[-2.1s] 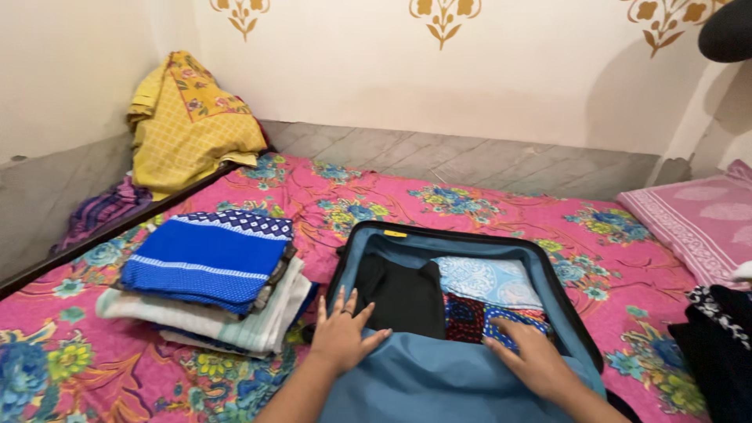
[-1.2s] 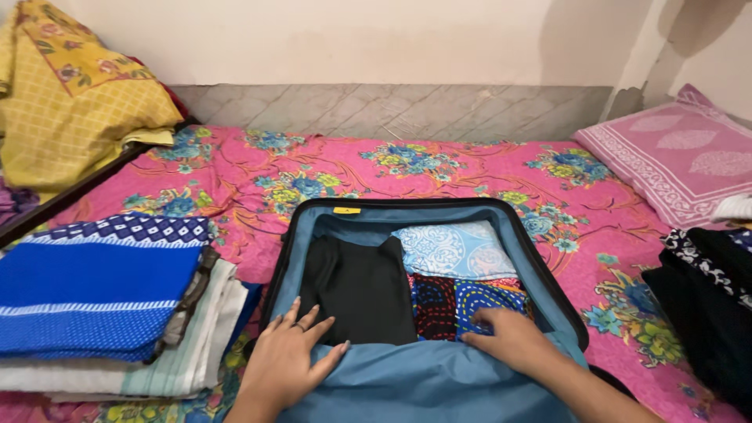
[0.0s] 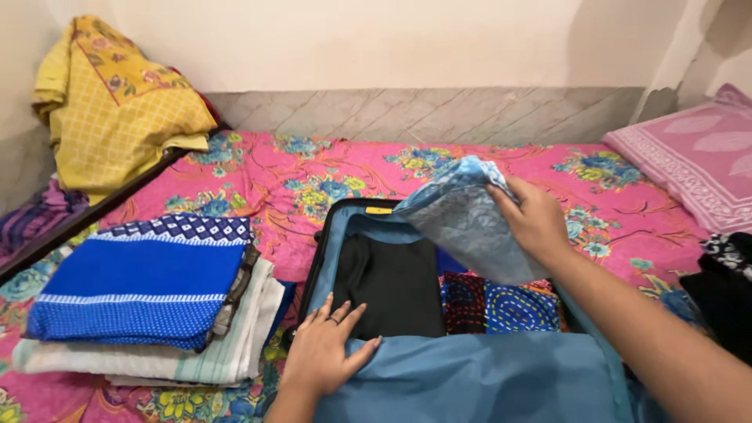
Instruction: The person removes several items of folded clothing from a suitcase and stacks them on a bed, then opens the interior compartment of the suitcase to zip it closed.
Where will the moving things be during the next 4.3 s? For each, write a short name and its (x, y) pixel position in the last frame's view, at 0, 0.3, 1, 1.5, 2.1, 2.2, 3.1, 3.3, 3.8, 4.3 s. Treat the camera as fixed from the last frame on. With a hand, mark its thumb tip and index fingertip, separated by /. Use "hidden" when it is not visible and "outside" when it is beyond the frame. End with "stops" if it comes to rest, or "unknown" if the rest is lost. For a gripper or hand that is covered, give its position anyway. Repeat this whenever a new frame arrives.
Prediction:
light blue cloth with white medallions: (470, 219) (459, 248) (329, 330) (143, 332) (124, 275) (131, 277) (96, 296) stops
left hand: (376, 343)/(360, 304) (383, 351)/(353, 291) (253, 293)/(264, 281) (80, 270)/(79, 260) (86, 230)/(75, 225) (98, 242)/(88, 238) (187, 291)/(174, 265) (280, 333)/(277, 306) (359, 360)/(348, 324) (364, 361)/(356, 323)
right hand: (491, 191)/(495, 183) (477, 187)/(464, 179) (384, 262)/(376, 269) (218, 308)/(213, 254) (196, 256)/(209, 226) (201, 258)/(216, 232) (285, 326)/(280, 285) (332, 346)/(320, 304) (508, 342)/(503, 308) (536, 323)/(539, 287)

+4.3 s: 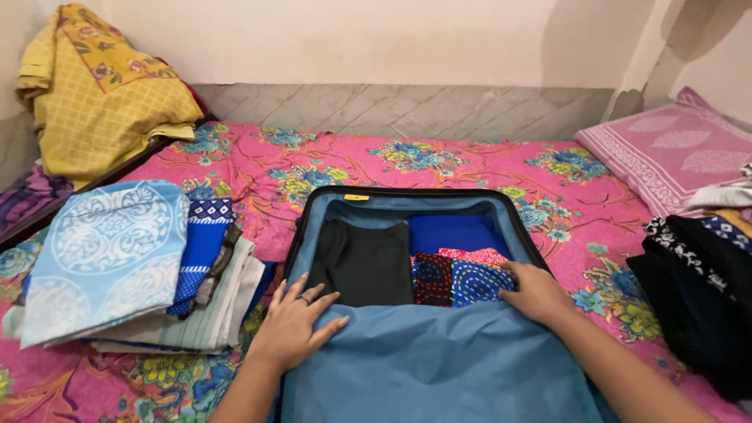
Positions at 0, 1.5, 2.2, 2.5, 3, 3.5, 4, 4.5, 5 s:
blue, red and black dotted cloth: (463, 282) (444, 252) (418, 272) (400, 281) (242, 262) (140, 217) (164, 243) (161, 244) (138, 251)
left hand: (343, 325)/(337, 293) (343, 325)/(334, 290) (325, 277)/(360, 268) (302, 258)/(344, 254) (140, 251)/(186, 230) (35, 204)/(26, 189) (152, 251)/(141, 227) (155, 253)/(140, 224) (236, 286)/(228, 248)
right hand: (500, 295)/(505, 263) (473, 230)/(478, 217) (461, 207)/(444, 220) (448, 220)/(431, 237) (298, 237)/(279, 251) (207, 202)/(220, 154) (178, 247)/(190, 221) (176, 258)/(187, 226) (299, 285)/(304, 247)

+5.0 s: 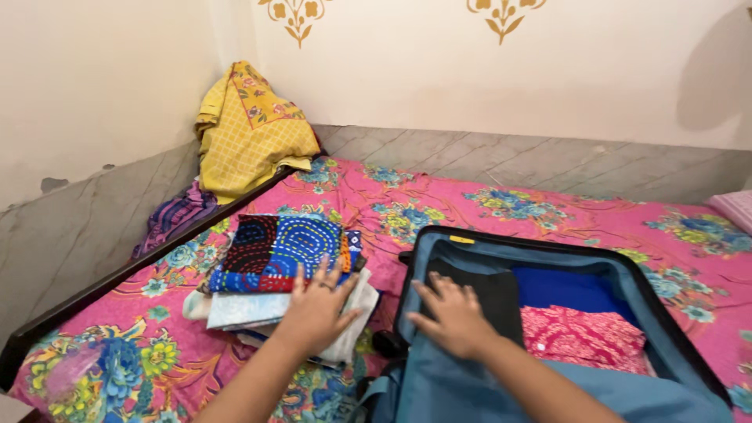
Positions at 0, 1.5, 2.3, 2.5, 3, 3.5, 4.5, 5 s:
pink and white patterned garment: (582, 338) (582, 338) (582, 338) (582, 338) (588, 359) (636, 335) (596, 354) (479, 339)
left hand: (357, 309)/(354, 271) (540, 374)/(501, 326) (525, 366)/(504, 339) (522, 363)/(502, 339) (521, 358)/(500, 331) (526, 360)/(503, 331) (559, 359)/(544, 321) (445, 341)/(441, 304)
right hand: (412, 319)/(417, 281) outside/(609, 387) (565, 353)/(575, 320) (553, 360)/(555, 302) (568, 379)/(572, 360) (634, 336)/(625, 315) (621, 298)/(589, 300) (542, 294)/(506, 298)

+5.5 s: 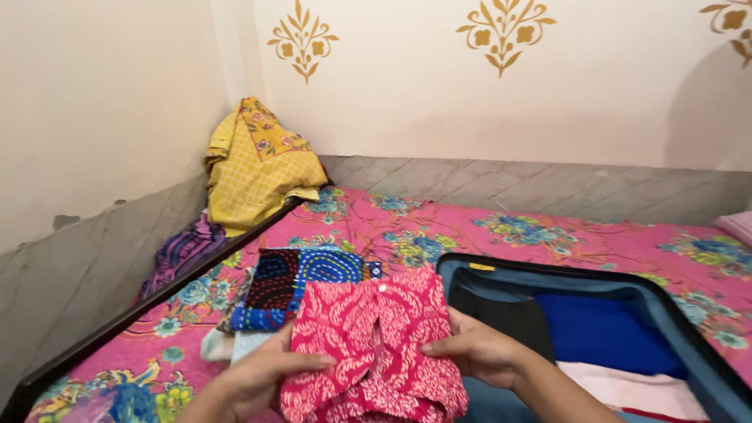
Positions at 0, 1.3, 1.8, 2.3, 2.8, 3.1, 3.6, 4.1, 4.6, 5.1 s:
pink and white patterned garment: (374, 348) (313, 285) (295, 289) stops
folded black garment: (505, 320) (505, 320) (505, 320) (505, 320) (505, 320) (505, 320) (506, 345) (500, 336) (512, 336) (596, 288)
left hand: (329, 357)/(334, 318) (273, 297)/(257, 277) (368, 329)/(360, 292) (483, 407)/(473, 371) (478, 392)/(433, 332) (490, 404)/(440, 334) (495, 406)/(445, 332) (500, 407)/(448, 333) (494, 405)/(445, 337) (481, 405)/(437, 341)
right hand: (422, 350)/(411, 307) (353, 290)/(374, 263) (502, 345)/(511, 297) (643, 419)/(652, 385) outside/(631, 408) (584, 396)/(588, 394) (518, 363)/(517, 369) (505, 374)/(507, 340) (524, 348)/(520, 342) (606, 277)/(602, 274)

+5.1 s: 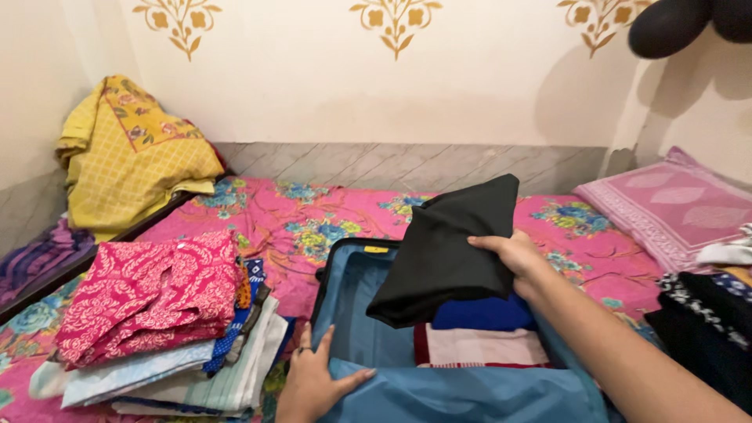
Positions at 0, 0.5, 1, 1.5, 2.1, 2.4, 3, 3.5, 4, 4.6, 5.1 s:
folded black garment: (449, 253) (481, 269) (420, 306) (264, 287) (177, 268) (180, 269) (173, 263) (182, 277) stops
left hand: (369, 375)/(330, 322) (372, 310)/(367, 298) (315, 303)/(380, 293) (221, 296)/(229, 279) (138, 286)/(117, 243) (142, 292)/(131, 272) (147, 282)/(115, 258) (297, 329)/(291, 292) (380, 366)/(364, 333) (385, 354)/(364, 333) (381, 347)/(365, 334)
right hand: (471, 241)/(471, 239) (507, 239)/(493, 241) (465, 265)/(451, 263) (338, 286)/(335, 260) (241, 269)/(252, 247) (243, 271)/(252, 260) (251, 272)/(275, 263) (346, 305)/(363, 276) (472, 361)/(477, 328) (473, 351)/(483, 357) (445, 334)/(454, 301)

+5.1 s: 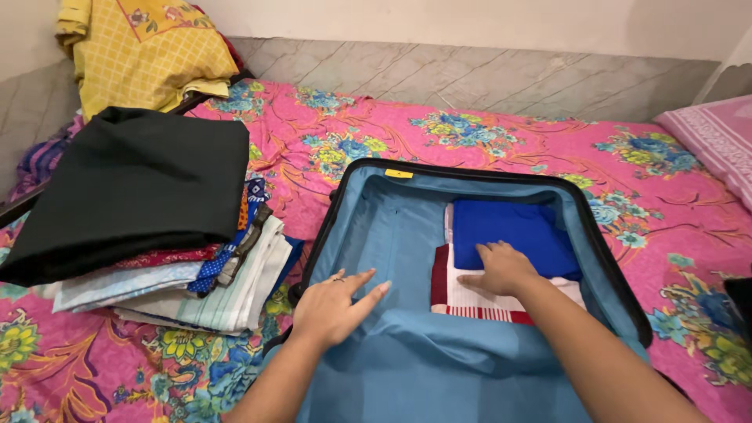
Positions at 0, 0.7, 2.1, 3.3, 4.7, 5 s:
folded royal blue garment: (512, 236) (519, 225) (447, 286) (146, 187) (113, 195) (113, 195)
left hand: (384, 291)/(370, 271) (386, 289)/(372, 273) (401, 270)/(402, 244) (126, 185)/(110, 151) (366, 315)/(354, 261) (382, 317)/(350, 263)
right hand: (464, 277)/(480, 241) (508, 229)/(518, 214) (516, 207)/(483, 218) (212, 162)/(209, 141) (476, 280)/(481, 250) (518, 319)/(514, 306)

